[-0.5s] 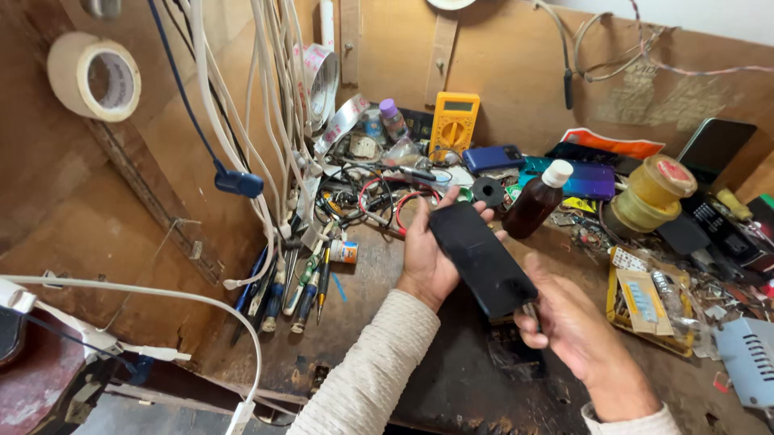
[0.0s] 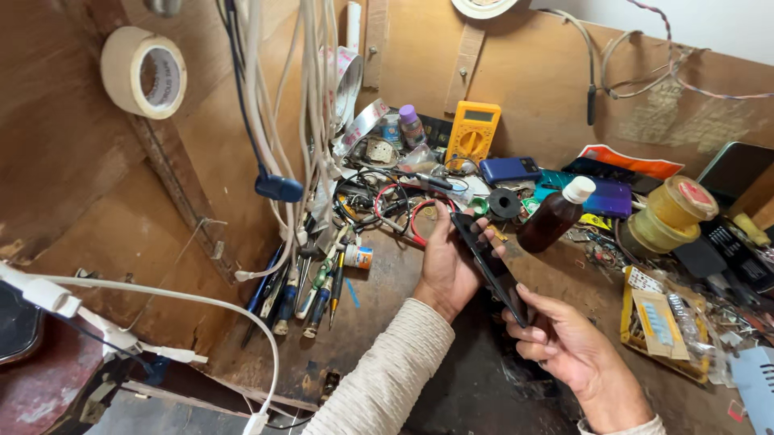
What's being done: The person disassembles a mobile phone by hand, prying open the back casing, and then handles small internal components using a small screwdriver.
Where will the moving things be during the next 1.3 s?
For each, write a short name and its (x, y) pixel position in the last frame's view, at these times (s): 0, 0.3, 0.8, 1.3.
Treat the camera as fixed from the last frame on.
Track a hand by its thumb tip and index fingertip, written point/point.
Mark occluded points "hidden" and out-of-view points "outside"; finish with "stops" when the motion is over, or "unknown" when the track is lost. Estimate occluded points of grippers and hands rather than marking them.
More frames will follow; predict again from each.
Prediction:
black smartphone: (490, 268) (502, 261) (495, 262) (532, 259)
left hand: (433, 205)/(469, 213) (441, 203)/(486, 201) (442, 205)/(466, 211) (457, 200)/(498, 212)
right hand: (525, 289)/(513, 302) (531, 283)/(521, 285) (508, 295)/(531, 279) (549, 284)/(567, 272)

